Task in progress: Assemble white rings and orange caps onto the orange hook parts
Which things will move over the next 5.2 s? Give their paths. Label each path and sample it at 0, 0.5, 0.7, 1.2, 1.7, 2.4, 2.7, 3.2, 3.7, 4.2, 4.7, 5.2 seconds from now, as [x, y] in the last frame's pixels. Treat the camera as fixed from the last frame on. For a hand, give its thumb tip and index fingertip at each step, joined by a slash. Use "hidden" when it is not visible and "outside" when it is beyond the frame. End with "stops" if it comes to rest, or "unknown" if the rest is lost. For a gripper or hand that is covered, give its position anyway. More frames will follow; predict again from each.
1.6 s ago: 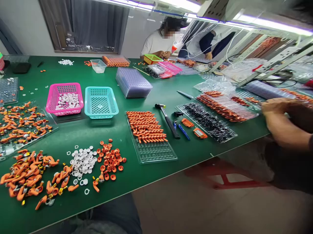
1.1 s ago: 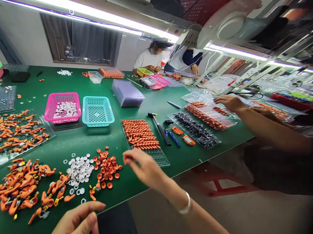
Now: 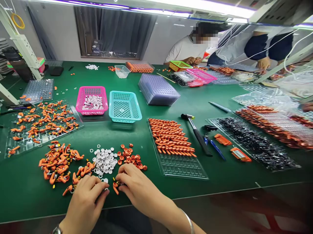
orange hook part: [116, 188] [115, 187] [117, 186] [125, 187] [123, 189] [125, 191] [125, 193] [120, 209] [125, 204] [117, 204] [118, 207] [133, 199]
left hand: [104, 188]/[109, 188] [112, 187]/[117, 177] [115, 186]/[118, 185] [123, 192]/[123, 187] [111, 193]/[116, 194] [113, 193]/[118, 196] [111, 192]/[116, 197] [108, 203]/[116, 208] [113, 201]/[116, 209] [111, 199]/[114, 205] [107, 198]/[110, 206] [96, 182]/[99, 183]
right hand: [122, 185]/[117, 186] [117, 183]/[118, 183] [116, 183]/[122, 182] [120, 187]/[128, 185] [125, 191]/[120, 192] [118, 187]/[122, 194] [119, 187]/[120, 194] [118, 201]/[121, 206] [119, 195]/[118, 203] [120, 195]/[119, 204] [119, 200]/[122, 208] [135, 192]/[135, 199]

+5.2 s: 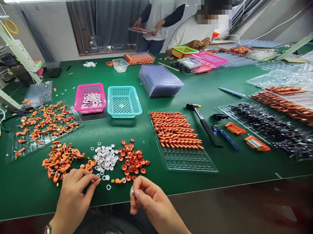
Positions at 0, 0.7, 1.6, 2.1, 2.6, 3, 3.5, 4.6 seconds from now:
orange hook part: [134, 195] [140, 192] [125, 194] [126, 197] [129, 205] [121, 200] [122, 201] [149, 194]
white ring: [107, 177] hidden [114, 192] [115, 196] [116, 203] [112, 198] [117, 193] [142, 191]
left hand: [97, 180]/[99, 180] [105, 178]/[109, 179] [110, 195]/[114, 195] [113, 201]/[108, 196] [116, 203]/[103, 204] [114, 198]/[101, 201] [114, 197]/[115, 191] [128, 176]/[132, 179]
right hand: [133, 188]/[135, 195] [128, 188]/[134, 195] [116, 193]/[121, 198] [118, 197]/[121, 201] [118, 203]/[121, 208] [118, 206]/[116, 202] [122, 206]/[122, 200] [145, 189]/[145, 197]

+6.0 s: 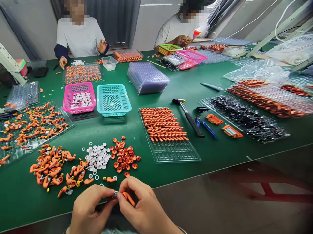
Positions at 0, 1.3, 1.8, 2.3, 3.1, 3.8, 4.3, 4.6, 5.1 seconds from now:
orange hook part: [127, 198] [119, 203] [117, 206] [119, 208] [121, 210] [119, 209] [119, 206] [118, 207] [117, 205]
white ring: [116, 194] [115, 202] hidden hidden hidden hidden hidden hidden hidden
orange cap: [113, 196] [113, 203] [114, 207] [117, 208] hidden hidden hidden hidden [113, 204]
left hand: [113, 195]/[115, 196] [116, 204]/[116, 203] [120, 212]/[118, 200] [121, 212]/[118, 202] [113, 209]/[118, 207] [112, 208]/[119, 207] [108, 209]/[116, 206] [109, 212]/[116, 207] [108, 205]/[109, 204]
right hand: [120, 195]/[124, 202] [114, 202]/[117, 203] [119, 207]/[115, 203] [122, 213]/[119, 199] [120, 215]/[120, 202] [117, 215]/[119, 203] [116, 214]/[118, 201] [116, 216]/[118, 204] [117, 214]/[116, 202]

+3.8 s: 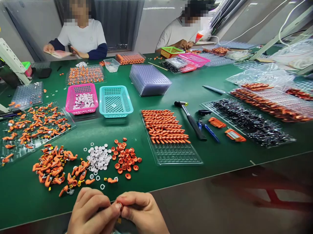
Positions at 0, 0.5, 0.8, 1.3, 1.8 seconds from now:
left hand: [113, 208]/[120, 207] [109, 209]/[117, 205] [110, 211]/[118, 207] [109, 205]/[111, 204] [113, 208]/[115, 204]

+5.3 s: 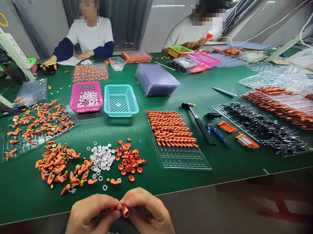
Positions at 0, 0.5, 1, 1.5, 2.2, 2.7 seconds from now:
orange hook part: [124, 211] [125, 210] [123, 211] [120, 213] [114, 202] [116, 201]
orange cap: [119, 207] [119, 205] [119, 207] [114, 205] [112, 200] hidden
right hand: [124, 208]/[123, 207] [124, 209]/[123, 204] [124, 209]/[123, 208] [128, 210]/[120, 207] [122, 207]/[113, 204] [124, 202]/[114, 200]

